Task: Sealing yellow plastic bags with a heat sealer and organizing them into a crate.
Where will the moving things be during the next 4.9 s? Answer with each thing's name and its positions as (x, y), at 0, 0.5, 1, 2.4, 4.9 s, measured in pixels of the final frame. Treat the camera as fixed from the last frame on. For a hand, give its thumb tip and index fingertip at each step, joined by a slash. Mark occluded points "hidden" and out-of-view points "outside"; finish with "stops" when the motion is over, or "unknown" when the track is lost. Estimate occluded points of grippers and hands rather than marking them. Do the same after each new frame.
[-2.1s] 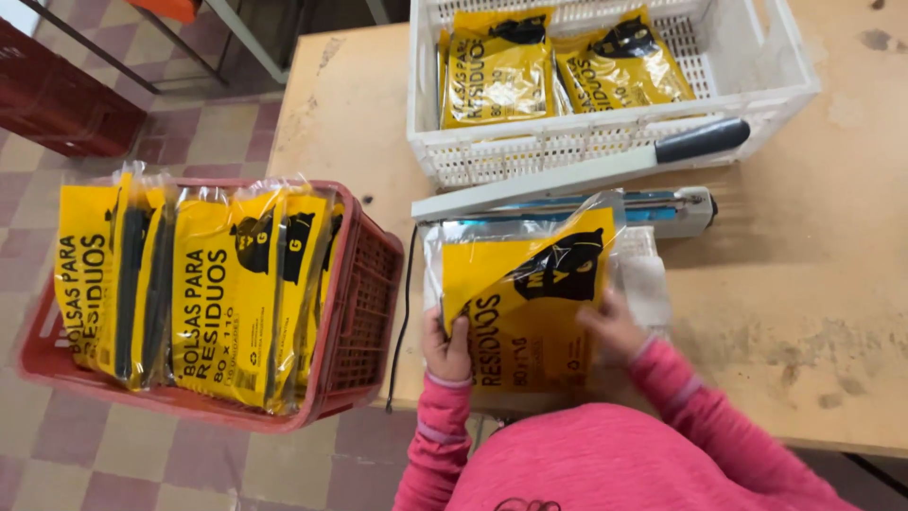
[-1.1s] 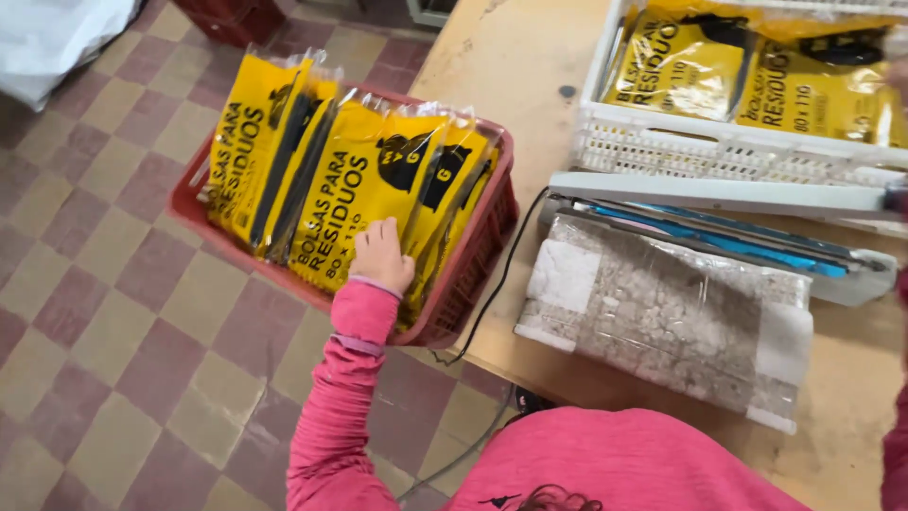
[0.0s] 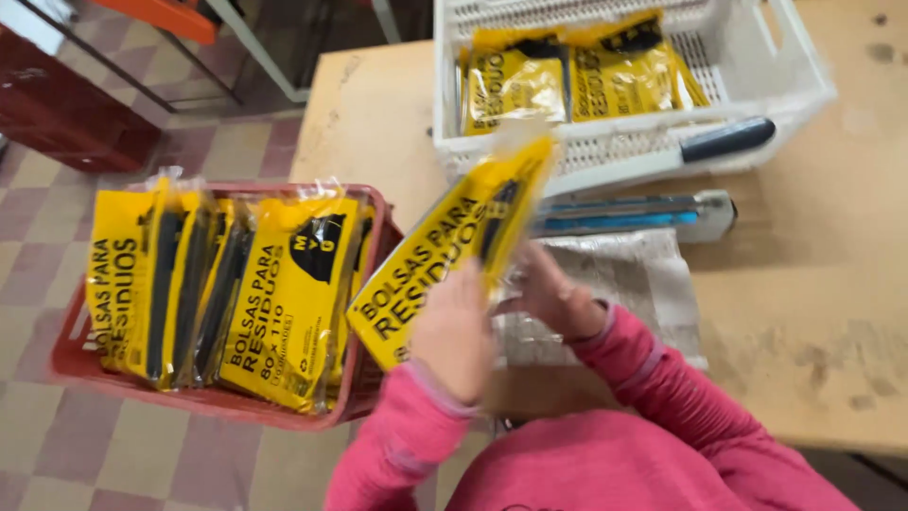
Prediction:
yellow packet of trash bags: (454, 248) (572, 311) (578, 320) (574, 319) hidden
heat sealer arm with black handle: (610, 169) (610, 169) (610, 169) (604, 180) (564, 210)
left hand: (471, 311)/(473, 261) (559, 292)/(541, 259) (497, 235)/(498, 244) (493, 241)/(487, 240) unknown
right hand: (563, 304)/(509, 229) (598, 291)/(605, 279) (618, 229)/(623, 230) (609, 194)/(605, 191) (566, 200)/(592, 200)

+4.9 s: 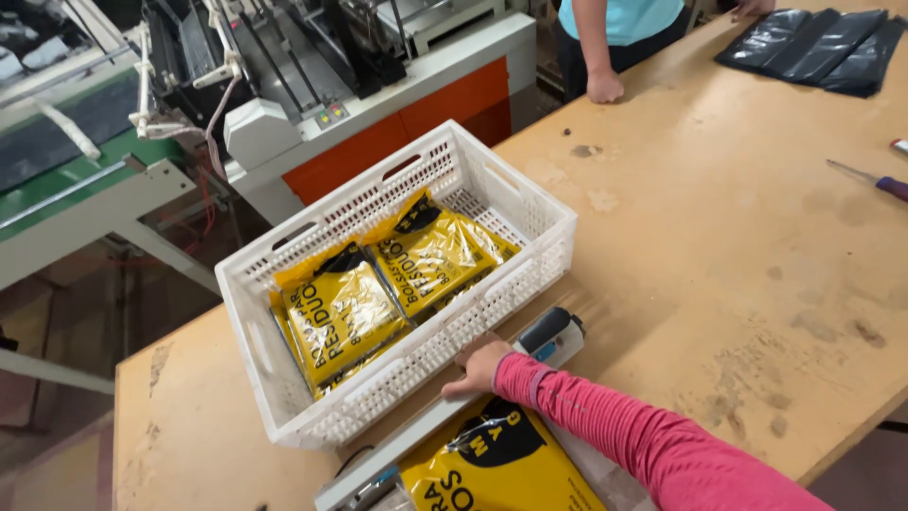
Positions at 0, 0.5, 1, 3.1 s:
yellow packet of trash bags: hidden (498, 476) (511, 496) hidden
heat sealer arm with black handle: (447, 409) (442, 404) (456, 368) (448, 408)
right hand: (443, 400)/(467, 372) (444, 393)/(468, 371) (413, 376)/(418, 371) unknown

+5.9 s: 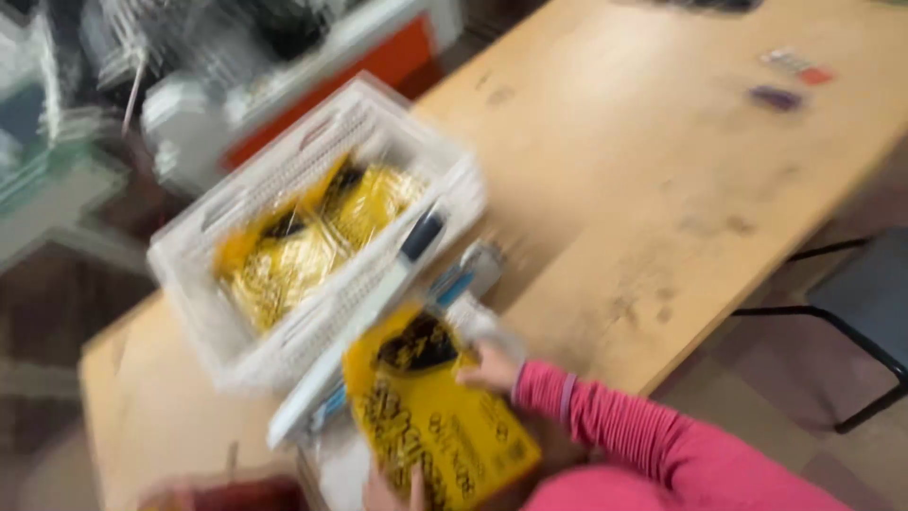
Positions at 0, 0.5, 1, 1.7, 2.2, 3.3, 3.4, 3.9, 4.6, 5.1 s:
yellow packet of trash bags: (437, 405) (443, 430) (447, 425) (450, 416) (448, 415) (448, 414) (449, 416) (446, 416) (445, 419) (443, 424)
heat sealer arm with black handle: (357, 326) (357, 326) (357, 326) (357, 326) (357, 326) (357, 326) (357, 326) (357, 326) (375, 327) (383, 339)
left hand: (417, 459)/(379, 446) (404, 452)/(383, 466) (347, 408)/(349, 409) (340, 407)/(342, 418) (339, 408)/(342, 417) (337, 406)/(340, 414) (335, 409)/(334, 417) (452, 372)/(418, 349) (446, 365)/(411, 343) (434, 371)/(404, 354)
right hand: (455, 376)/(462, 341) (461, 399)/(460, 368) (433, 321)/(436, 320) (434, 303)/(435, 303) (427, 307)/(427, 307) (426, 304)/(423, 304) (427, 304)/(424, 304) (426, 305)/(427, 300) (356, 315)/(381, 309) (369, 321)/(401, 315)

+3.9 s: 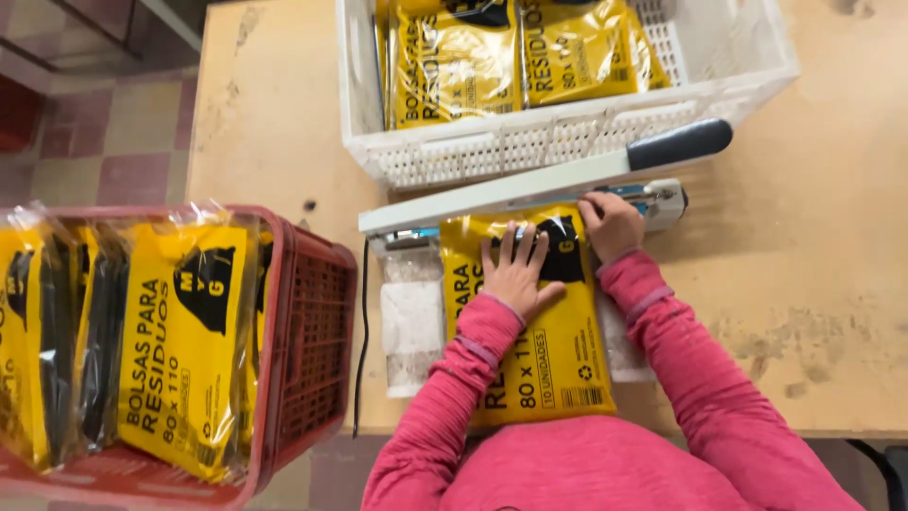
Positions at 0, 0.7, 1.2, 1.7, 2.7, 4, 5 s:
yellow packet of trash bags: (528, 315) (527, 318) (529, 325) (525, 303) (522, 293) (539, 317) (492, 364)
heat sealer arm with black handle: (546, 182) (536, 195) (526, 207) (532, 202) (538, 197) (548, 206) (565, 221)
left hand: (566, 286)/(545, 238) (561, 274)/(540, 227) (550, 273)/(533, 235) (472, 300)/(437, 289) (474, 281)/(457, 276) (486, 278)/(469, 279) (432, 363)/(422, 350)
right hand: (578, 199)/(581, 195) (522, 166)/(543, 175) (522, 178)/(548, 191) (514, 188)/(548, 193) (511, 192)/(543, 186) (522, 167)/(542, 168) (565, 237)/(563, 219)

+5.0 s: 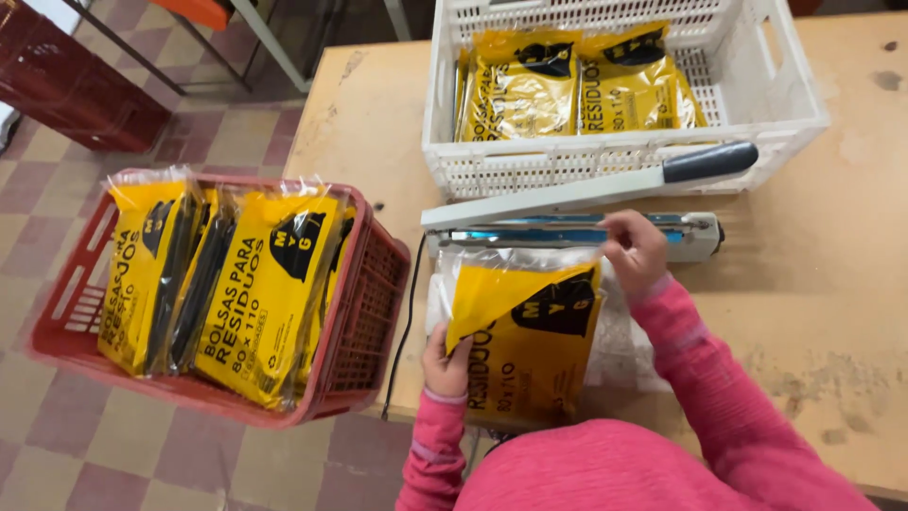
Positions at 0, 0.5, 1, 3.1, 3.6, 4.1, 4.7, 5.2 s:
yellow packet of trash bags: (522, 338) (516, 210) (631, 27) (622, 101) stops
yellow packet of trash bags: (270, 295) (270, 295) (270, 295) (573, 266) (571, 295) (551, 340) (554, 334) (558, 334)
left hand: (468, 335)/(462, 320) (419, 308)/(381, 281) (280, 316)/(264, 306) unknown
right hand: (600, 237)/(600, 222) (580, 245)/(589, 238) (657, 12)/outside (604, 309)/(605, 289) (611, 285)/(625, 265) (613, 257)/(616, 254) (626, 247)/(629, 245) (624, 244)/(622, 234)

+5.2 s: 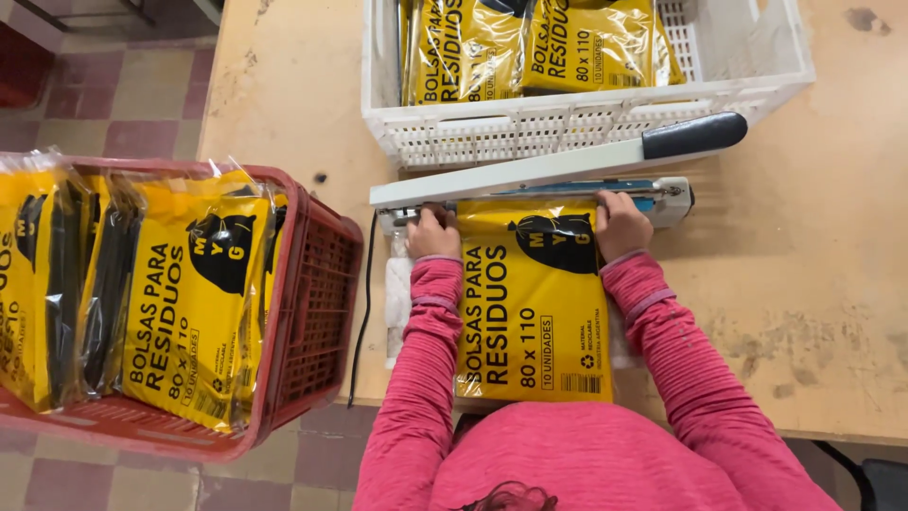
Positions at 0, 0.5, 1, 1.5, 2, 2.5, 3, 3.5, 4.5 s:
heat sealer arm with black handle: (560, 165) (557, 164) (536, 189) (537, 192) (541, 197) (541, 194) (543, 188) (550, 159) (550, 159)
left hand: (451, 217)/(440, 221) (448, 212)/(437, 216) (453, 219)/(439, 220) (487, 261)/(456, 256) (487, 259)/(457, 258) (492, 258)/(459, 261) (489, 259)/(460, 261) (468, 283)/(460, 280) (240, 342)/(219, 323)
right hand: (598, 204)/(596, 194) (545, 121)/(559, 127) (553, 171)/(562, 178) (536, 177)/(561, 182) (535, 177)/(562, 181) (535, 175)/(563, 183) (543, 165)/(562, 168) (568, 260)/(597, 224) unknown

